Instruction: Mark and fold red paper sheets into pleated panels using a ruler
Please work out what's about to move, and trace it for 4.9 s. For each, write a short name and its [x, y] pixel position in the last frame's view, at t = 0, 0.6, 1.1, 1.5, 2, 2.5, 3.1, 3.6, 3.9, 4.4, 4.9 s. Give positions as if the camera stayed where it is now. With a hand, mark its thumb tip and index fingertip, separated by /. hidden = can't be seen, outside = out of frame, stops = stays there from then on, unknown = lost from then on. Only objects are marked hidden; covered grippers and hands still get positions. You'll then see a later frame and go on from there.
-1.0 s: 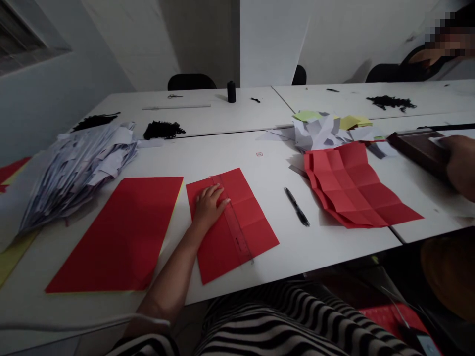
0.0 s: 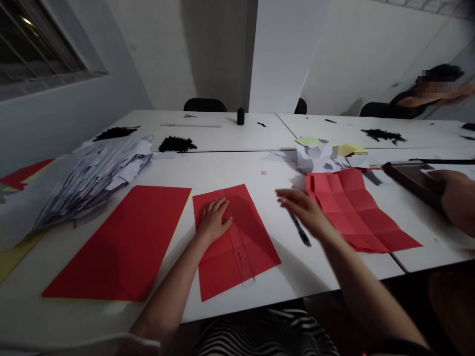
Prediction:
right hand: [279, 202]/[275, 196] [258, 202]/[253, 198] [258, 209]/[254, 199] [258, 209]/[254, 200] [256, 211]/[252, 201] [258, 208]/[254, 199] [258, 213]/[249, 205] [255, 215]/[247, 208] [256, 215]/[246, 208] [255, 215]/[247, 208] [245, 211]/[234, 202]

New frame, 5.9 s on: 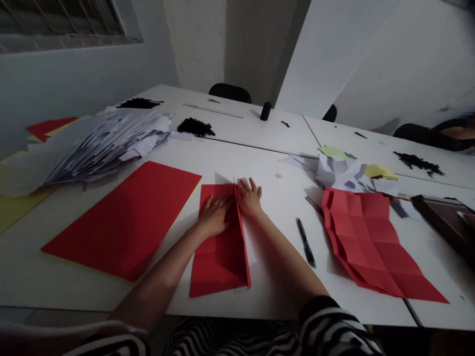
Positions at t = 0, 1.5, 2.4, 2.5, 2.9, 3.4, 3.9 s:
clear plastic ruler: [237, 237] hidden [228, 236] [227, 234] [230, 236] [239, 236] [238, 238]
creased red paper sheet: [229, 238] [226, 236] [251, 236] stops
right hand: [240, 193]/[236, 184] [265, 289]/[259, 263] [281, 233]/[280, 216] [283, 233]/[282, 217] [284, 221]/[281, 212] [278, 214]/[274, 208] [277, 214]/[273, 208]

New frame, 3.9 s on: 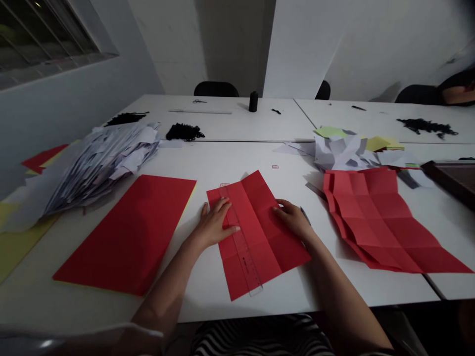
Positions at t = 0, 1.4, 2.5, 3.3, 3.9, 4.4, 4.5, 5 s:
clear plastic ruler: [240, 238] [242, 236] [242, 234] [240, 238] [240, 237] [241, 238] [241, 238] [242, 252]
creased red paper sheet: [256, 232] [256, 229] [255, 228] [255, 233] [256, 233] [253, 235] [251, 235] [242, 236]
right hand: [276, 208]/[271, 203] [277, 208]/[273, 202] [278, 207]/[273, 202] [279, 205]/[273, 202] [271, 213]/[261, 204] [263, 215]/[252, 204] [261, 215]/[251, 203] [246, 219]/[238, 206]

